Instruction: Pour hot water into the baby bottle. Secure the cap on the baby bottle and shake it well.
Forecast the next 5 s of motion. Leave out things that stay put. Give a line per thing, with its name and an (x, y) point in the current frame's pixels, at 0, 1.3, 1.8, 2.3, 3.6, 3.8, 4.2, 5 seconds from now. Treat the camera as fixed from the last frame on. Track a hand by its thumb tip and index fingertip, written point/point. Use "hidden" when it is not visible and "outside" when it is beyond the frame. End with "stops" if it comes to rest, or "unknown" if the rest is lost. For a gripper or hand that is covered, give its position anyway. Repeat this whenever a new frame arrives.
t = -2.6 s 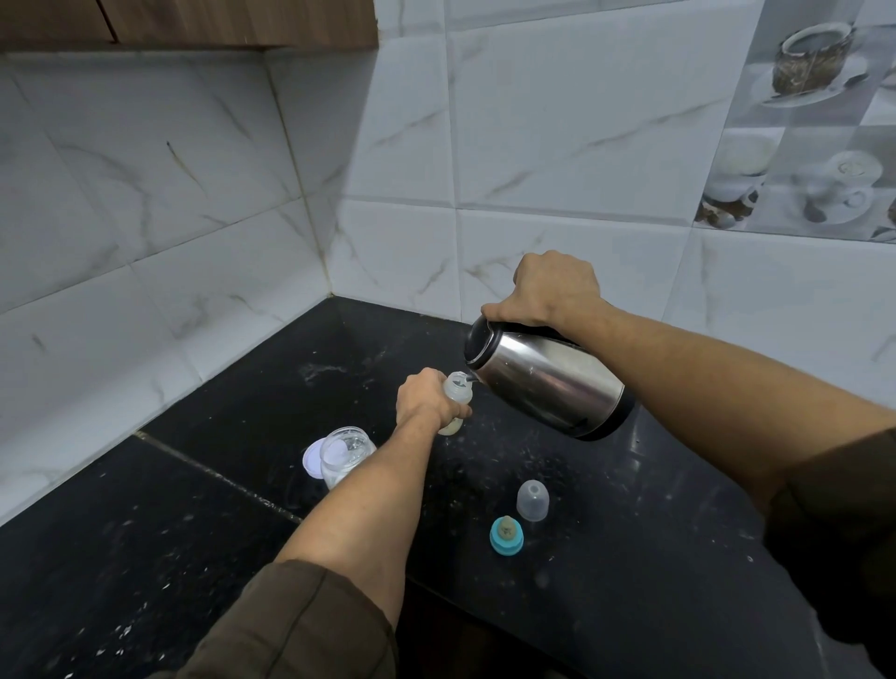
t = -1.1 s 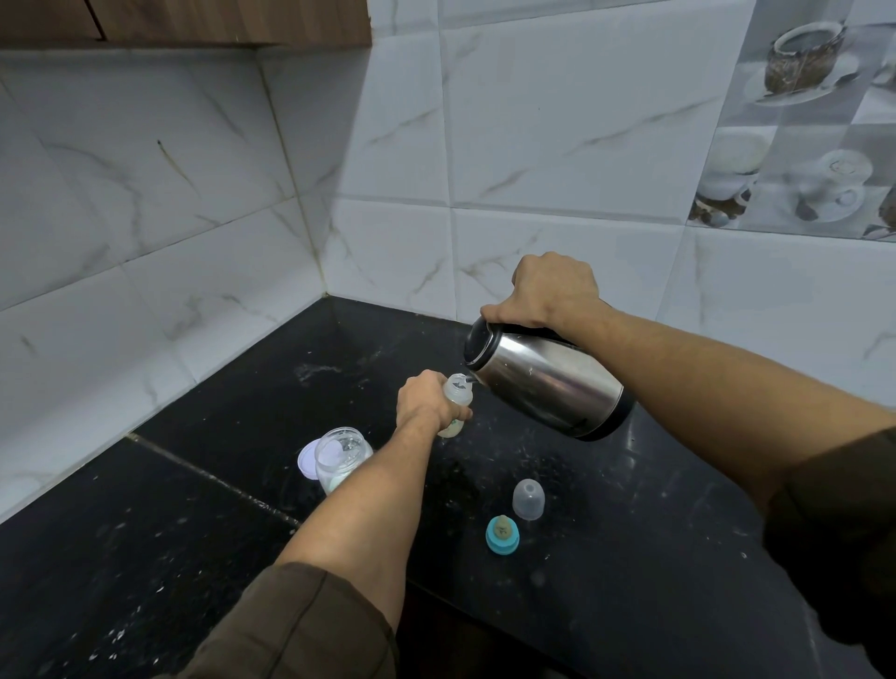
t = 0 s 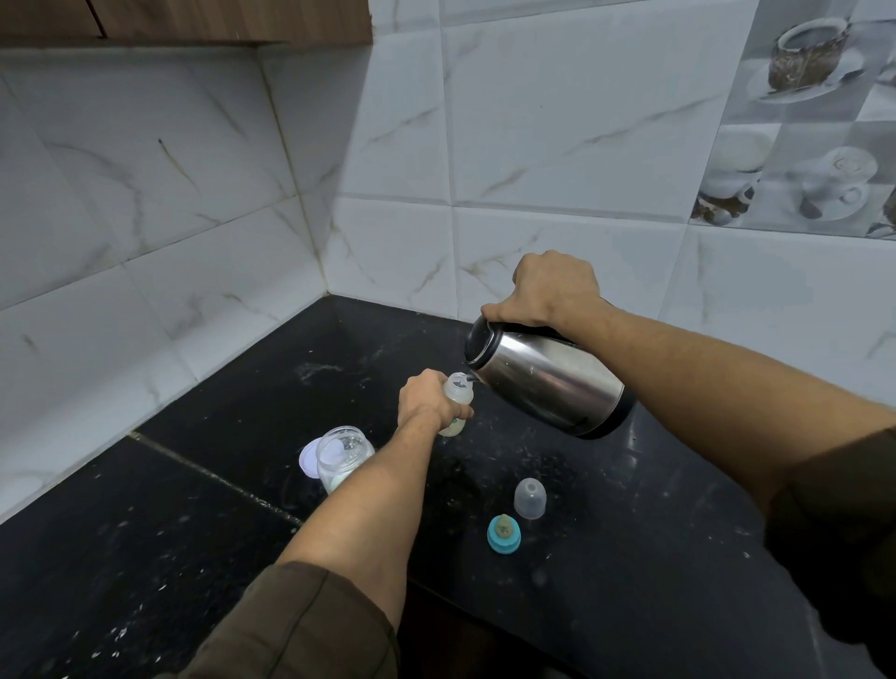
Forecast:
clear baby bottle: (456, 403) (460, 395) (458, 411) (460, 424) stops
left hand: (472, 414)/(452, 396) (479, 397)/(457, 389) (474, 414)/(455, 405) (476, 429)/(458, 415) (441, 378)/(402, 355) (409, 382)/(380, 353) (371, 394)/(353, 366) (401, 410)/(392, 384)
right hand: (486, 310)/(528, 300) (510, 298)/(555, 305) (541, 313)/(585, 331) (551, 323)/(592, 344) (498, 299)/(503, 295) (445, 328)/(446, 322) (415, 371)/(413, 366) (452, 437)/(450, 430)

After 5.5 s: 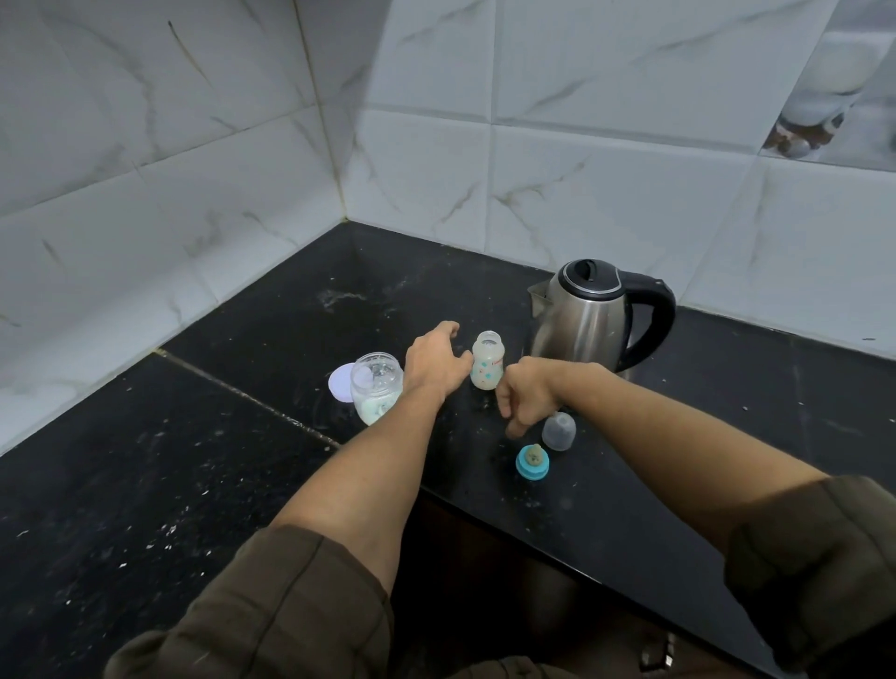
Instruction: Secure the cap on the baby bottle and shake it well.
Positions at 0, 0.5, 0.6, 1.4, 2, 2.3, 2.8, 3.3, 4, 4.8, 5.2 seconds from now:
clear baby bottle: (487, 361) (487, 361) (489, 362) (488, 363) (484, 376) (481, 388) stops
teal screw ring with nipple: (532, 461) (529, 463) (529, 464) (494, 337) (483, 348) (479, 358) stops
left hand: (466, 351)/(452, 324) (480, 361)/(464, 332) (484, 361)/(466, 333) (502, 367)/(474, 344) (497, 378)/(483, 366) (494, 391)/(477, 377) stops
right hand: (514, 436)/(512, 420) (548, 478)/(526, 445) (550, 479)/(526, 448) (502, 346)/(498, 325) (488, 359)/(484, 339) (483, 371)/(479, 349) (470, 373)/(490, 358) (481, 378)/(474, 351) (472, 371)/(497, 356) (479, 381)/(473, 353) (480, 381)/(473, 356)

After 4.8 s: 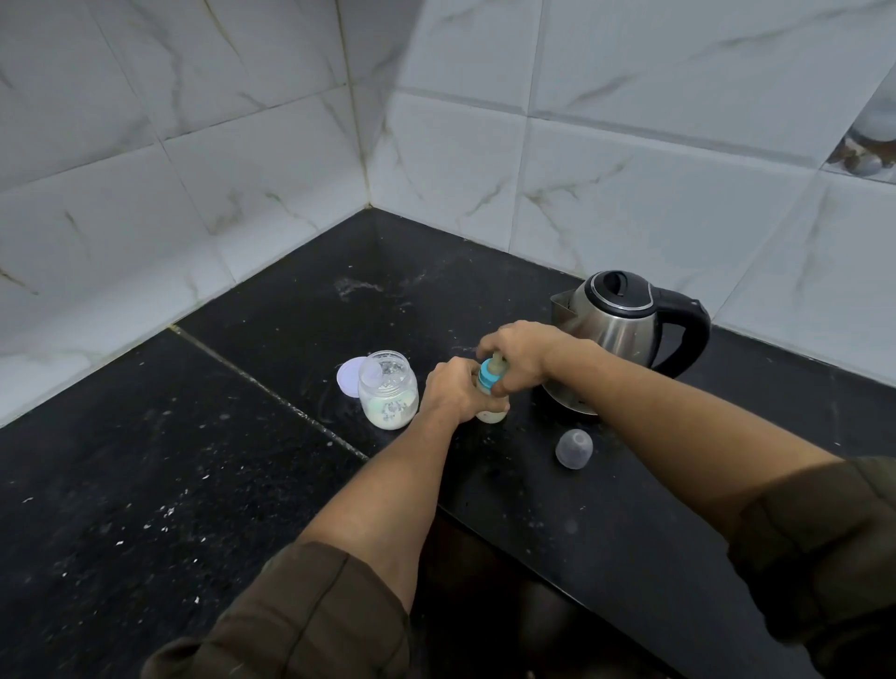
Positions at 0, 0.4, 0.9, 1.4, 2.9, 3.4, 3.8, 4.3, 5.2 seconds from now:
clear baby bottle: (491, 399) (491, 398) (493, 398) (492, 399) (497, 398) (496, 398) (495, 399) (496, 382) (479, 201)
teal screw ring with nipple: (491, 371) (491, 373) (485, 366) (485, 370) (499, 370) (496, 377) (498, 380) (497, 355) (506, 140)
clear dome bottle cap: (574, 448) (574, 448) (574, 448) (574, 448) (526, 353) (496, 364) (496, 367) (499, 339) (518, 113)
left hand: (506, 407)/(487, 392) (505, 407)/(487, 388) (503, 403)/(486, 391) (501, 399)/(485, 390) (515, 402)/(488, 372) (510, 402)/(489, 383) (509, 402)/(488, 386) (512, 377)/(489, 364) (435, 266)/(434, 248)
right hand: (491, 391)/(487, 360) (492, 390)/(486, 362) (487, 373)/(501, 360) (488, 376)/(498, 358) (527, 347)/(533, 339) (496, 369)/(495, 351) (496, 374)/(498, 358) (504, 389)/(502, 296) (483, 158)/(519, 106)

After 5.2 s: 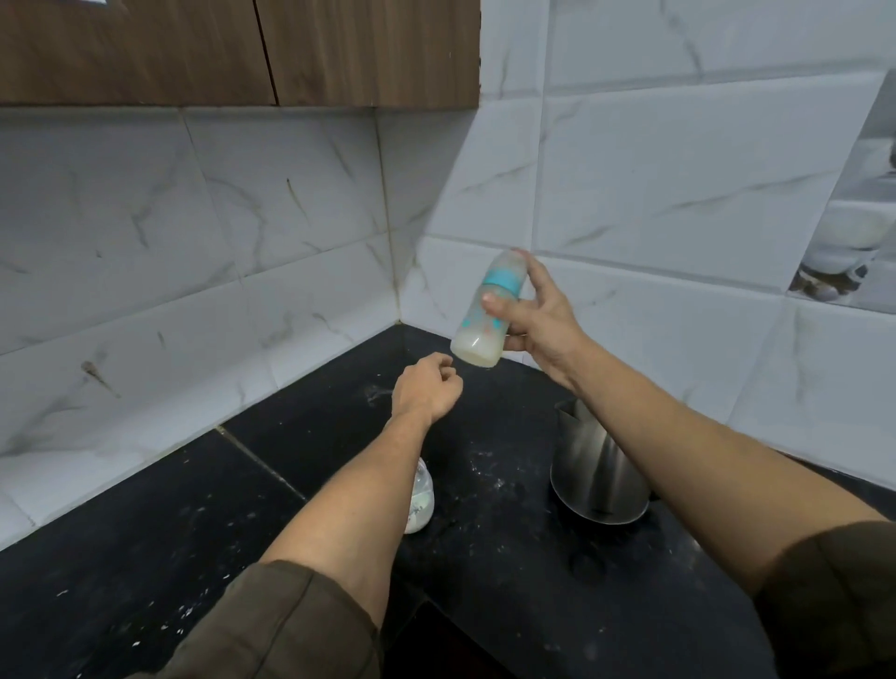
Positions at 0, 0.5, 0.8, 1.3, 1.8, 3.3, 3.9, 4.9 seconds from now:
clear baby bottle: (483, 326) (476, 320) (472, 324) (475, 330) (482, 321) (507, 274) (480, 326) (501, 277)
teal screw ring with nipple: (503, 283) (491, 273) (484, 276) (484, 278) (495, 274) (538, 270) (490, 273) (540, 250)
clear dome bottle cap: (510, 266) (497, 258) (490, 259) (488, 262) (501, 262) (558, 263) (495, 257) (552, 243)
left hand: (450, 376)/(450, 361) (447, 384)/(449, 365) (444, 378)/(446, 372) (440, 372)/(444, 364) (438, 374)/(445, 365) (431, 376)/(442, 357) stops
right hand: (484, 297)/(513, 259) (483, 281)/(508, 248) (472, 293)/(487, 258) (479, 290)/(487, 261) (486, 280)/(484, 267) (519, 248)/(520, 257) (490, 274)/(489, 262) (520, 245)/(532, 239)

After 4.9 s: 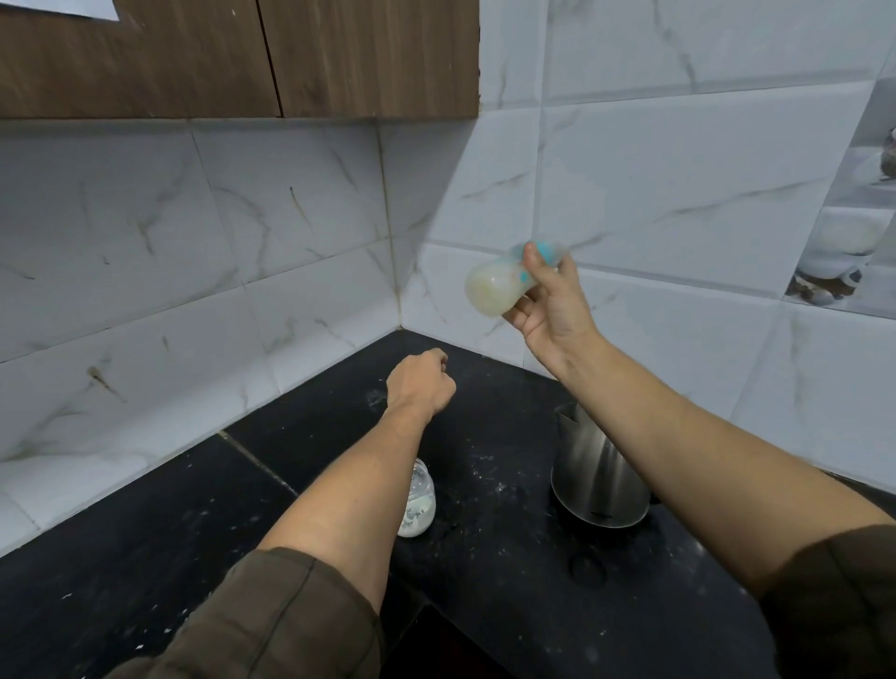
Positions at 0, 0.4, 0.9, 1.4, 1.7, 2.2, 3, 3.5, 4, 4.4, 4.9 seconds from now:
clear baby bottle: (501, 283) (496, 284) (498, 360) (481, 419) (491, 381) (479, 402) (481, 418) (484, 411) (490, 396) (492, 353) (469, 396)
teal screw ring with nipple: (539, 256) (536, 251) (525, 347) (526, 355) (527, 360) (492, 354) (478, 368) (481, 378) (503, 342) (524, 309) (481, 343)
clear dome bottle cap: (550, 249) (555, 238) (549, 289) (543, 330) (540, 354) (499, 335) (478, 357) (482, 368) (509, 332) (534, 297) (486, 321)
left hand: (432, 377)/(443, 358) (430, 380)/(439, 360) (425, 391)/(431, 372) (420, 412)/(426, 392) (414, 416)/(422, 396) (423, 412)/(426, 394) (419, 413)/(424, 394) (416, 415)/(420, 394) (417, 413)/(424, 392) (421, 412)/(428, 399) (428, 410)/(427, 402)
right hand: (520, 252)/(531, 246) (511, 258)/(562, 236) (504, 329)/(510, 337) (475, 391)/(475, 397) (502, 357)/(516, 352) (482, 375)/(493, 332) (477, 378)/(471, 373) (476, 376)/(475, 383) (483, 374)/(483, 384) (493, 339)/(501, 301) (472, 373)/(479, 309)

